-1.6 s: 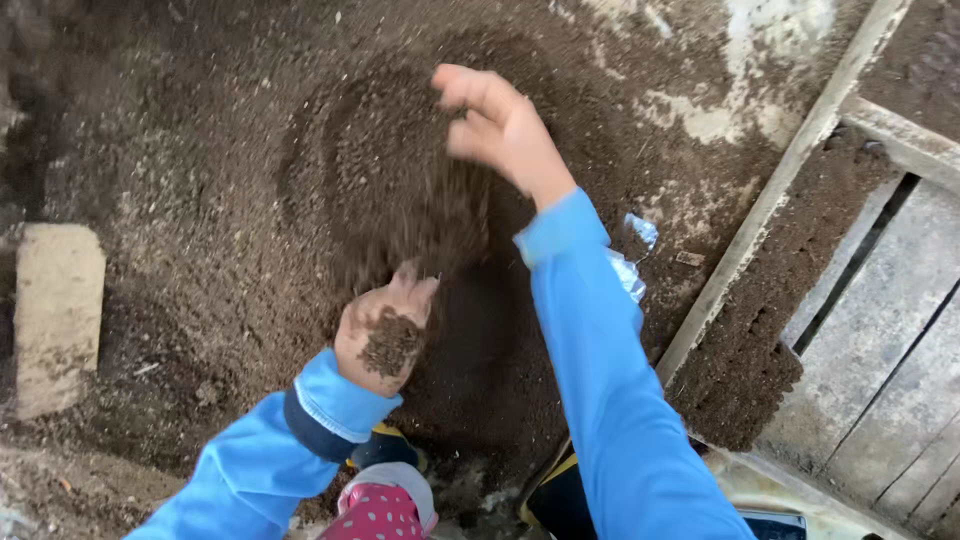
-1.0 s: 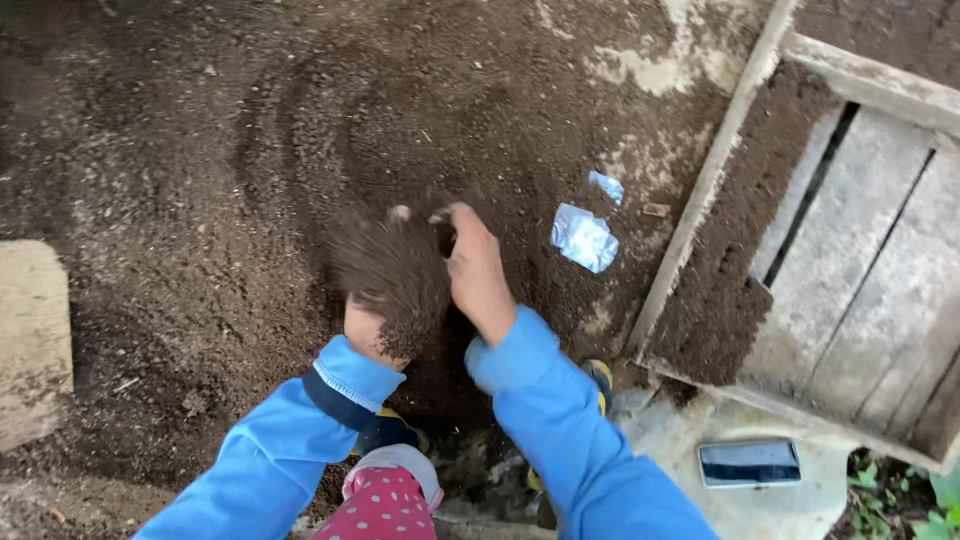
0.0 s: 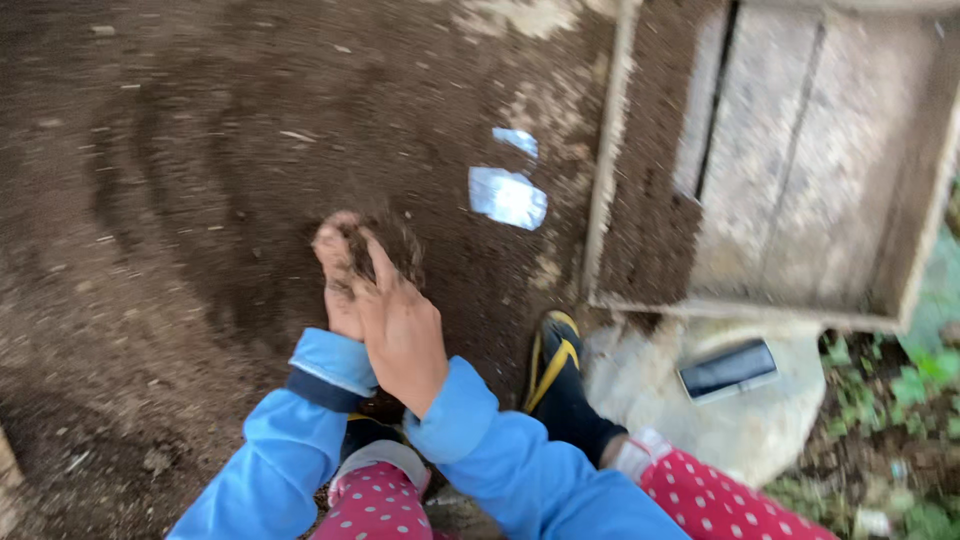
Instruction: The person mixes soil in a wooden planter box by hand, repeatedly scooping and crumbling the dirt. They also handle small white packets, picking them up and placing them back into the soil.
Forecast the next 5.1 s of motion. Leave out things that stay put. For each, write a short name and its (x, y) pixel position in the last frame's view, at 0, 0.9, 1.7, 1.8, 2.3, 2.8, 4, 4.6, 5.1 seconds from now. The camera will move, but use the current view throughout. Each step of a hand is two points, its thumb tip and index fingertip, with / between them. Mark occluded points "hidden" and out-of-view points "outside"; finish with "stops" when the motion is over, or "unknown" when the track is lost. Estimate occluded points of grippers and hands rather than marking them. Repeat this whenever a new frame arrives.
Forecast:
small clear plastic bag: (365, 252) (672, 190) hidden hidden hidden hidden hidden hidden hidden
small clear plastic bag: hidden (526, 191) (399, 283) (389, 282) (325, 248) hidden (268, 249) (302, 253) (307, 282)
left hand: (331, 236)/(363, 217) (413, 259)/(446, 252) (381, 266)/(381, 261) (377, 277)/(374, 282) (333, 270)/(331, 264) (328, 271)/(323, 272) (292, 294)/(288, 274) (319, 290)/(313, 276) (280, 237)/(310, 235)
right hand: (368, 282)/(370, 243) (658, 191)/(667, 165) (396, 272)/(392, 267) (387, 269)/(384, 266) (397, 233)/(422, 222) (347, 180)/(336, 173) (376, 234)/(351, 238) (386, 243)/(346, 247) (332, 281)/(307, 257)

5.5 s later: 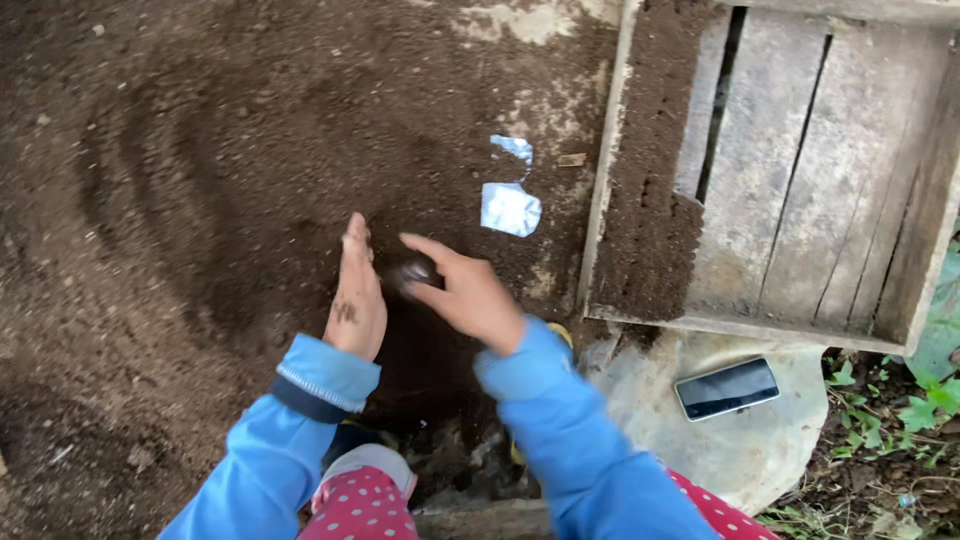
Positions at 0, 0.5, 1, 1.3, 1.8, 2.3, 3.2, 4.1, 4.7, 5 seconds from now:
small clear plastic bag: (411, 274) (686, 194) hidden hidden hidden hidden hidden hidden hidden hidden
small clear plastic bag: hidden hidden (491, 211) (411, 269) (345, 247) (351, 301) hidden (278, 256) (310, 250) (292, 248)
left hand: (357, 246)/(361, 219) (376, 246)/(405, 240) (390, 285)/(402, 261) (401, 264)/(392, 259) (322, 251)/(326, 253) (325, 300)/(333, 299) (303, 266)/(296, 268) (284, 288)/(269, 270) (314, 287)/(311, 272) (307, 288)/(299, 277)
right hand: (416, 281)/(412, 238) (689, 200)/(684, 182) (483, 194)/(491, 189) (394, 267)/(396, 261) (453, 200)/(450, 184) (395, 277)/(400, 264) (314, 184)/(312, 182) (247, 168)/(238, 151) (348, 256)/(335, 229) (333, 247)/(311, 242)

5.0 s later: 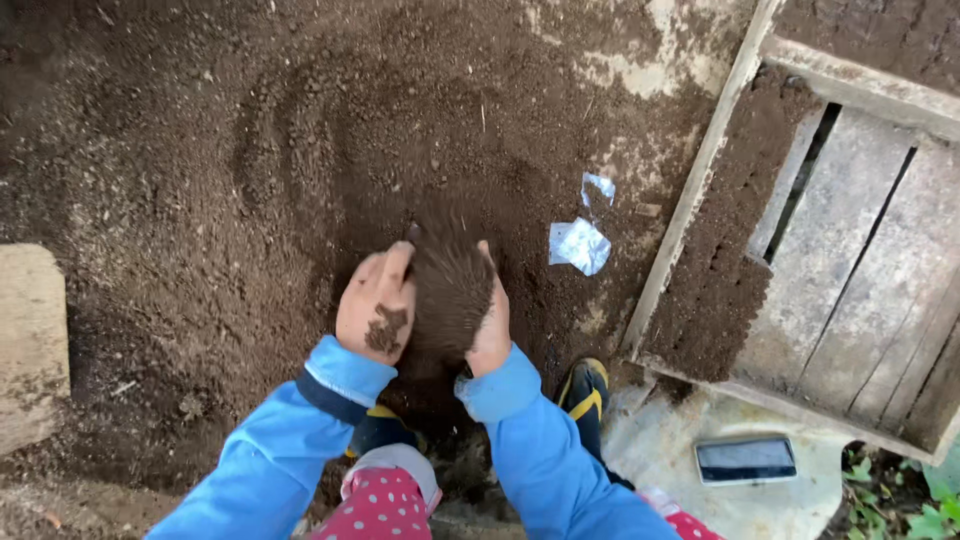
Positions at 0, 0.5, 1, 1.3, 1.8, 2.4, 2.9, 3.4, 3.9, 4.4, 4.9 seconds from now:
small clear plastic bag: (414, 237) (439, 266) (728, 262) (758, 246) hidden hidden hidden hidden hidden hidden hidden
small clear plastic bag: hidden hidden hidden hidden (576, 239) (491, 313) (425, 256) (414, 253) (403, 250) (391, 247) (407, 247)
left hand: (418, 277)/(414, 265) (415, 219)/(452, 236) (527, 278)/(525, 252) (532, 265)/(531, 265) (527, 288)/(536, 281) (483, 285)/(483, 283) (435, 286)/(424, 271) (424, 260)/(415, 260) (412, 263)/(403, 260) (385, 280)/(390, 253) (398, 264)/(404, 213)
right hand: (459, 245)/(431, 234) (458, 283)/(447, 254) (708, 276)/(720, 239) (762, 251)/(758, 233) (573, 228)/(577, 220) (491, 283)/(477, 280) (509, 297)/(531, 277) (483, 182)/(480, 170) (456, 148)/(441, 147) (372, 107)/(368, 95) (422, 242)/(427, 225)

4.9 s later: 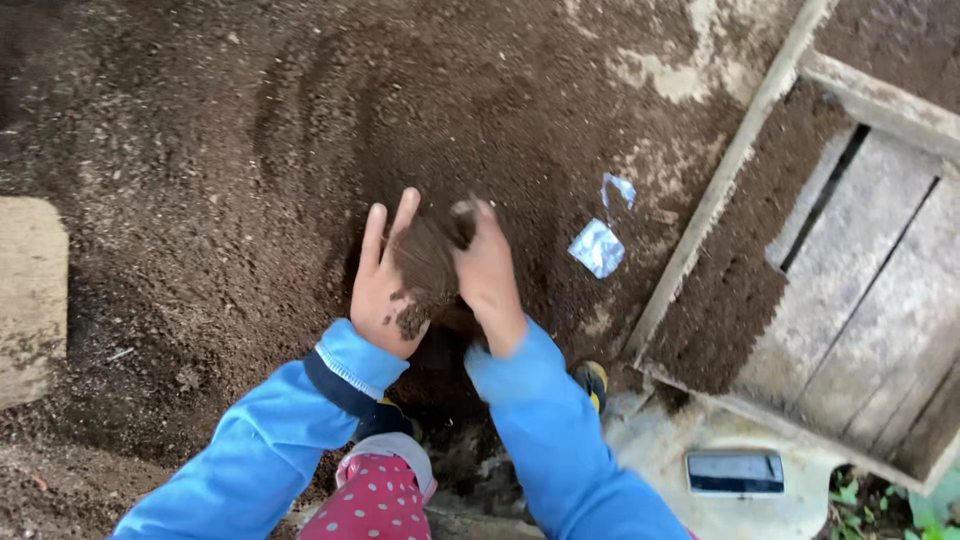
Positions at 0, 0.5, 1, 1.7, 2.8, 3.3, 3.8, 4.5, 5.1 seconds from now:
small clear plastic bag: (435, 240) (448, 250) (460, 260) (772, 255) hidden hidden hidden hidden hidden
small clear plastic bag: (618, 191) (618, 191) (618, 191) (618, 191) (544, 273) (502, 245) (461, 277) hidden hidden
left hand: (424, 255)/(435, 204) (429, 264)/(426, 239) (437, 211)/(467, 215) (560, 283)/(559, 282) (538, 265)/(526, 266) (501, 233)/(495, 236) (458, 283)/(456, 289) (441, 252)/(429, 257) (428, 234)/(419, 236)
right hand: (446, 235)/(451, 219) (487, 252)/(452, 235) (473, 273)/(472, 242) (780, 259)/(779, 246) (554, 291)/(564, 262) (543, 237)/(541, 222) (540, 310)/(555, 290) (497, 182)/(484, 171) (439, 213)/(417, 169)

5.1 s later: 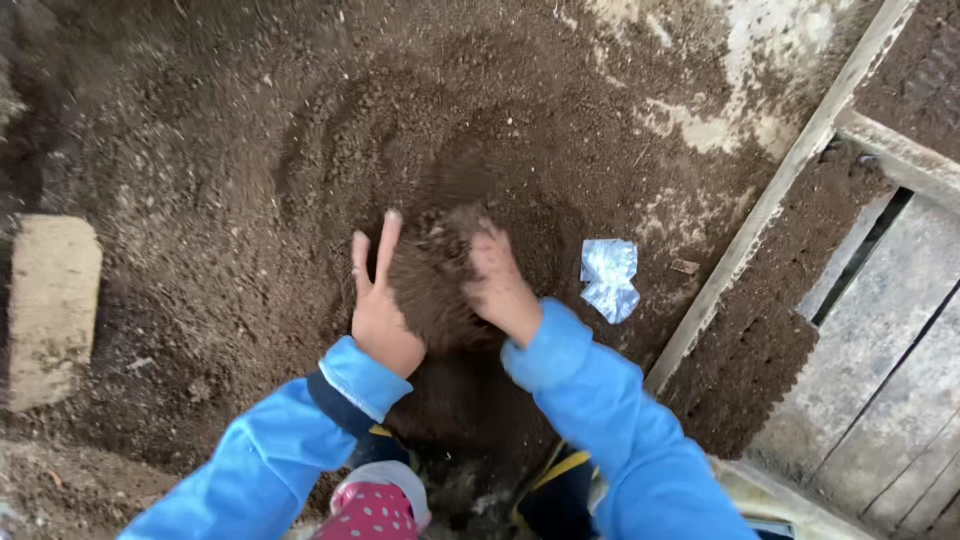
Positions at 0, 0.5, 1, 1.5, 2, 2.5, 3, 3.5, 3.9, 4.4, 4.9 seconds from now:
small clear plastic bag: hidden (415, 287) (440, 284) (426, 294) (522, 343) (824, 321) hidden hidden hidden hidden hidden
small clear plastic bag: (607, 260) (607, 260) (607, 260) (607, 260) (607, 260) (607, 260) (608, 265) (520, 343) (516, 322) (435, 301) (434, 295)
left hand: (432, 288)/(424, 288) (416, 312)/(416, 289) (440, 325)/(442, 302) (432, 306)/(424, 285) (475, 289)/(467, 258) (523, 327)/(531, 322) (536, 347)/(547, 332) (511, 323)/(508, 327) (493, 324)/(494, 318) (442, 343)/(433, 335) (445, 327)/(439, 316)
right hand: (444, 268)/(426, 223) (461, 232)/(430, 251) (500, 307)/(513, 277) (450, 287)/(454, 258) (510, 343)/(524, 297) (822, 322)/(821, 302) (650, 265)/(653, 248) (520, 364)/(531, 341) (542, 321)/(538, 300) (540, 366)/(561, 348) (539, 237)/(535, 226)

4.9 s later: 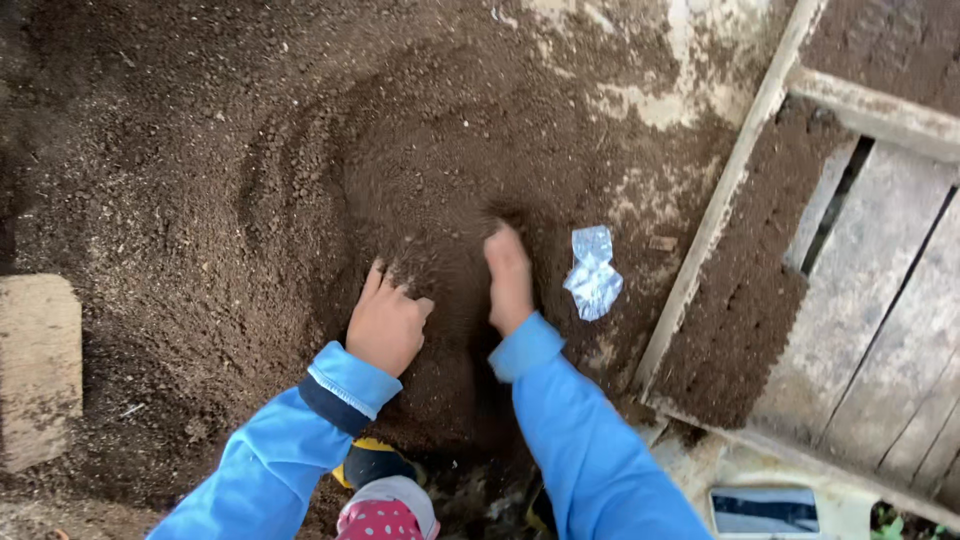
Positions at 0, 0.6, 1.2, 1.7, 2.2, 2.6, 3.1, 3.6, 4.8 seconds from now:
small clear plastic bag: (415, 291) (414, 285) (419, 293) (427, 273) (427, 290) (426, 303) (602, 311) (786, 258) hidden
small clear plastic bag: (591, 245) (591, 245) (591, 245) (591, 245) (591, 245) (591, 245) (591, 245) (591, 245) (489, 301)
left hand: (425, 319)/(418, 309) (410, 312)/(407, 299) (396, 314)/(393, 286) (415, 329)/(420, 292) (400, 317)/(409, 282) (412, 286)/(409, 281) (516, 321)/(501, 286) (486, 320)/(502, 318) (462, 298)/(469, 293)
right hand: (506, 218)/(503, 209) (516, 174)/(493, 176) (392, 168)/(380, 158) (421, 293)/(426, 268) (458, 294)/(440, 280) (436, 309)/(427, 284) (642, 331)/(634, 297) (805, 264)/(800, 245) (500, 286)/(498, 281)

